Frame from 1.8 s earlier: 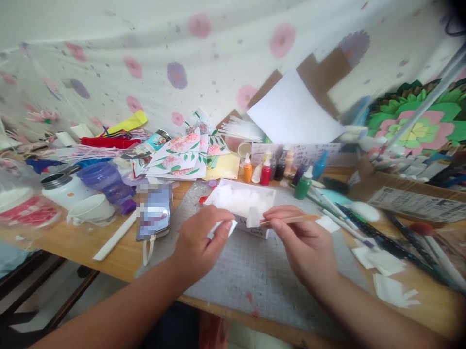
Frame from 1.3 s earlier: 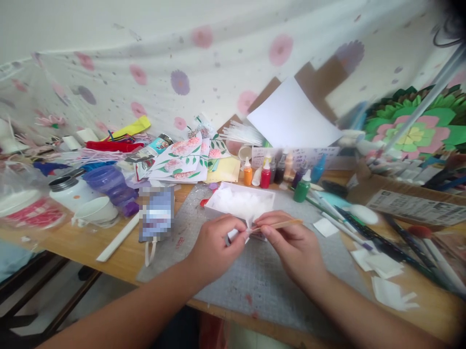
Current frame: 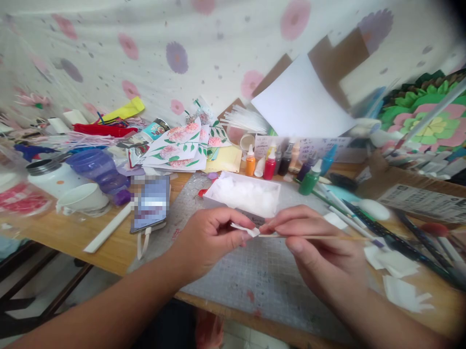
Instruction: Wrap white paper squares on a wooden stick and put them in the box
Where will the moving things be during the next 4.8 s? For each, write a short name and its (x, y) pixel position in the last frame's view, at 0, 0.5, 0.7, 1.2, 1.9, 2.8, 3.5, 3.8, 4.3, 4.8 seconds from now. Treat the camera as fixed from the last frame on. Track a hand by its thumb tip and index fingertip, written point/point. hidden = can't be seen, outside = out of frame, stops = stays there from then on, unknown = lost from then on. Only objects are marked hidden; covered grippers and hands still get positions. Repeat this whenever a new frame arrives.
thin wooden stick: (306, 237) (300, 233) (298, 233) (298, 230) (298, 229) (295, 232) (294, 235) (296, 237) (292, 239) (296, 235)
stack of white paper squares: (246, 230) (247, 235) (247, 236) (247, 237) (247, 245) (247, 251) (247, 250) (247, 250) (245, 247) (242, 230)
left hand: (251, 235)/(253, 230) (251, 240)/(254, 243) (249, 241)/(253, 245) (254, 249)/(254, 246) (253, 239)/(250, 248) (254, 246)/(248, 255) (252, 245)/(250, 253) (252, 246)/(250, 253) (249, 244)/(247, 249) (249, 233)/(237, 219)
right hand: (286, 240)/(280, 233) (282, 241)/(275, 236) (279, 240)/(272, 238) (278, 237)/(273, 237) (282, 236)/(275, 233) (282, 242)/(276, 238) (275, 244)/(265, 245) (276, 244)/(265, 247) (268, 243)/(258, 249) (273, 238)/(263, 246)

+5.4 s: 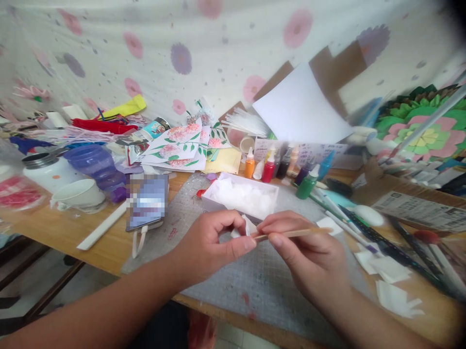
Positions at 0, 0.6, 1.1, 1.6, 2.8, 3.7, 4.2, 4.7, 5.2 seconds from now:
thin wooden stick: (294, 234) (290, 234) (293, 228) (299, 200) (293, 229) (294, 235) (292, 233) (300, 204) (303, 220)
stack of white paper squares: (245, 228) (241, 229) (243, 226) (238, 221) (249, 234) (252, 237) (252, 240) (247, 227) (247, 226)
white paper square: hidden (249, 226) (252, 225) (266, 201) hidden hidden hidden hidden hidden
white paper square: hidden hidden hidden hidden (251, 222) (252, 225) (252, 226) (264, 205) (261, 211)
left hand: (254, 239)/(245, 245) (250, 233)/(245, 241) (247, 231)/(244, 239) (240, 217)/(235, 228) (250, 231)/(249, 244) (252, 236)/(254, 249) (254, 236)/(254, 250) (241, 224)/(244, 241) (241, 222)/(245, 235)
right hand: (269, 237)/(262, 240) (266, 235)/(258, 233) (270, 229)/(263, 229) (284, 199)/(280, 199) (272, 230)/(265, 237) (272, 235)/(264, 237) (270, 234)/(262, 238) (282, 203)/(277, 209) (278, 220)/(270, 221)

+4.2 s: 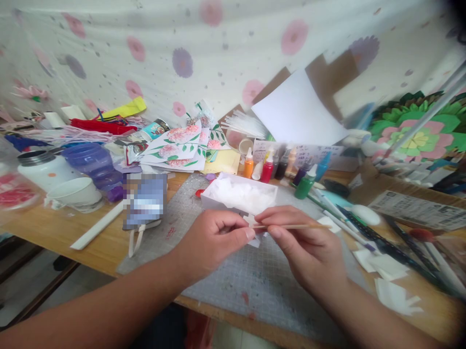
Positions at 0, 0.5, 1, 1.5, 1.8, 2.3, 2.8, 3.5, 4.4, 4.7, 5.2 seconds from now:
thin wooden stick: (291, 226) (299, 201) (302, 215) (295, 216) (299, 222) (308, 230) (311, 232) (297, 235) (299, 198) (301, 194) (301, 230)
stack of white paper squares: (251, 236) (247, 224) (247, 223) (247, 219) (249, 226) (249, 236) (253, 245) (245, 233) (228, 209) (229, 204) (244, 218)
white paper square: (251, 221) (264, 202) (261, 206) (253, 211) (254, 216) (255, 221) (259, 229) (250, 221) (263, 197) (268, 196) hidden
left hand: (254, 232)/(253, 246) (240, 221)/(243, 237) (240, 218)/(245, 232) (245, 216)/(244, 208) (253, 226)/(242, 235) (254, 234)/(247, 240) (258, 242)/(250, 252) (253, 234)/(250, 242) (232, 208)/(231, 216) (236, 204)/(238, 203) (251, 221)/(252, 221)
right hand: (270, 228)/(262, 232) (281, 200)/(276, 206) (278, 215)/(270, 215) (279, 221)/(276, 224) (277, 227)/(275, 226) (281, 235)/(279, 228) (282, 237)/(276, 230) (266, 237)/(258, 237) (281, 196)/(274, 198) (283, 192)/(279, 191) (277, 233)/(271, 228)

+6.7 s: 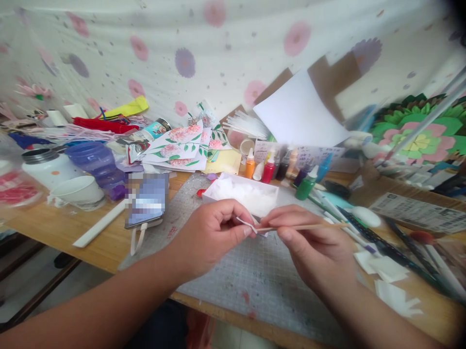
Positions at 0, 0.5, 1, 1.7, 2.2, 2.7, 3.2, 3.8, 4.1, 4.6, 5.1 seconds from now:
thin wooden stick: (300, 227) (296, 230) (296, 228) (297, 226) (295, 228) (305, 203) (298, 221) (300, 201) (306, 199) (296, 223) (305, 227)
left hand: (252, 230)/(252, 230) (256, 228)/(251, 224) (256, 227)/(248, 217) (253, 228)/(247, 218) (251, 229)/(246, 218) (248, 223)/(242, 208) (249, 227)/(242, 212) (248, 225)/(243, 212) (250, 226)/(247, 219) (253, 223)/(252, 228) (253, 229)/(253, 232)
right hand: (278, 231)/(273, 230) (271, 233)/(264, 234) (273, 228)/(265, 231) (273, 229)/(266, 234) (271, 231)/(264, 236) (284, 202)/(280, 208) (274, 222)/(267, 225) (282, 199)/(277, 204) (287, 198)/(283, 197) (275, 227)/(270, 229) (280, 231)/(278, 229)

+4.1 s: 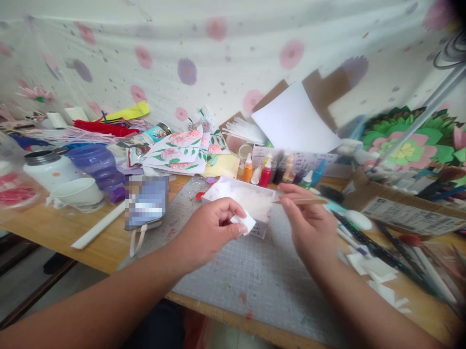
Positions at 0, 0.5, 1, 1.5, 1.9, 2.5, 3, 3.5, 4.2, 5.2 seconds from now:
thin wooden stick: (300, 202) (290, 223) (298, 226) (298, 233) (293, 231) (290, 233) (286, 233) (293, 216) (294, 205) (291, 202)
stack of white paper squares: (244, 223) (245, 229) (244, 228) (244, 230) (242, 232) (243, 237) (243, 235) (239, 218) (228, 207) (244, 210)
white paper square: hidden hidden hidden hidden hidden hidden hidden (253, 210) (266, 200) hidden
left hand: (248, 227)/(245, 221) (251, 224)/(250, 229) (251, 230)/(251, 232) (252, 230)/(251, 235) (251, 236)/(249, 239) (250, 241)/(251, 246) (251, 239)/(247, 235) (247, 223)/(238, 214) (238, 203)/(230, 210) (249, 223)/(243, 216)
right hand: (283, 200)/(279, 199) (272, 227)/(266, 228) (276, 230)/(274, 227) (273, 235)/(270, 229) (270, 234)/(264, 230) (268, 237)/(262, 234) (267, 236)/(260, 236) (273, 218)/(269, 222) (281, 196)/(275, 202) (275, 200)/(270, 202)

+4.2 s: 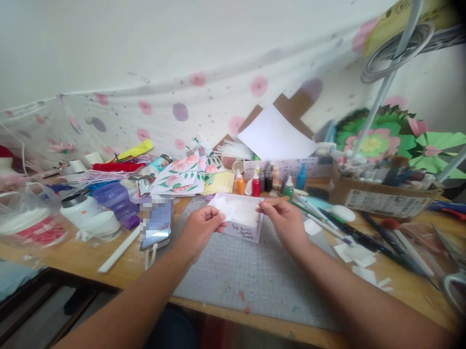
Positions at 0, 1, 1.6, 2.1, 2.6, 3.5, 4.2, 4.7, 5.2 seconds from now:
thin wooden stick: (274, 207) (270, 205) (264, 224) (261, 226) (258, 228) hidden (256, 225) (254, 225) (257, 223)
stack of white paper squares: (221, 217) (233, 218) (234, 236) (233, 240) (229, 232) (218, 231) (228, 237) (230, 237) (230, 226)
left hand: (228, 213)/(223, 220) (238, 228)/(233, 223) (237, 232)/(234, 231) (235, 232)/(235, 235) (234, 229)/(233, 232) (225, 232)/(225, 235) (234, 235)/(231, 244) (234, 236)/(234, 244) (228, 225)/(222, 229)
right hand: (261, 202)/(260, 207) (258, 206)/(254, 209) (254, 228)/(248, 226) (249, 233)/(242, 231) (248, 236)/(242, 238) unknown

